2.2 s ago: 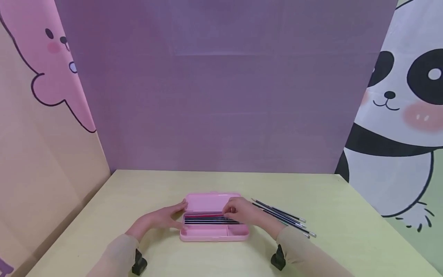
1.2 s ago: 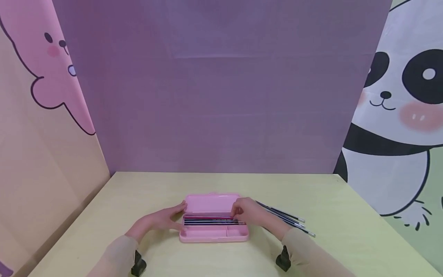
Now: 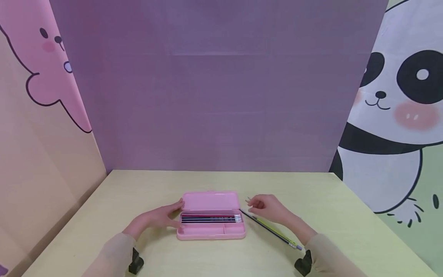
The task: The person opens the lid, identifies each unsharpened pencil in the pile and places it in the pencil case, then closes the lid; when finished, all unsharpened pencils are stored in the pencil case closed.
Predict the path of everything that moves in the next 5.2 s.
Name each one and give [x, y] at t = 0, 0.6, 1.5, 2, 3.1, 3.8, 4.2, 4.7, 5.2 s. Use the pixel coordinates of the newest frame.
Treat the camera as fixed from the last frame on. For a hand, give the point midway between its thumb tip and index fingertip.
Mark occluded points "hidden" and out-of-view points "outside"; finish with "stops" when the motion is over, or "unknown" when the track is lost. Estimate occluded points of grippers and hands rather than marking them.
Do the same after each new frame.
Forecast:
dark blue pencil: [267, 228] [267, 228] [267, 228] [267, 228] [270, 225] [255, 212] [241, 210] [227, 209] [214, 212]
yellow-green pencil: [276, 230] [276, 230] [280, 231] [282, 225] stops
right hand: [256, 206] [267, 215] [278, 223] [281, 224] [283, 228] [273, 213] [260, 210] [246, 208] [236, 210]

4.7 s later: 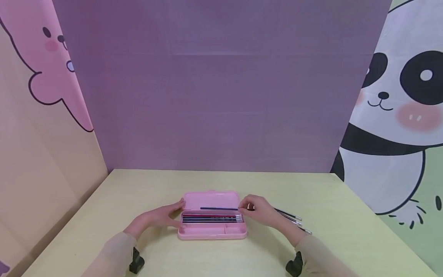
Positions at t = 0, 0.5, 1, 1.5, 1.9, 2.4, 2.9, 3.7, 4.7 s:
dark blue pencil: [228, 209] [215, 212] [212, 217] [212, 219] [212, 219] [212, 219] [212, 219] [212, 219] hidden
right hand: [247, 208] [236, 210] [231, 214] [235, 207] [241, 197] [244, 192] [246, 185] [250, 194] [250, 215]

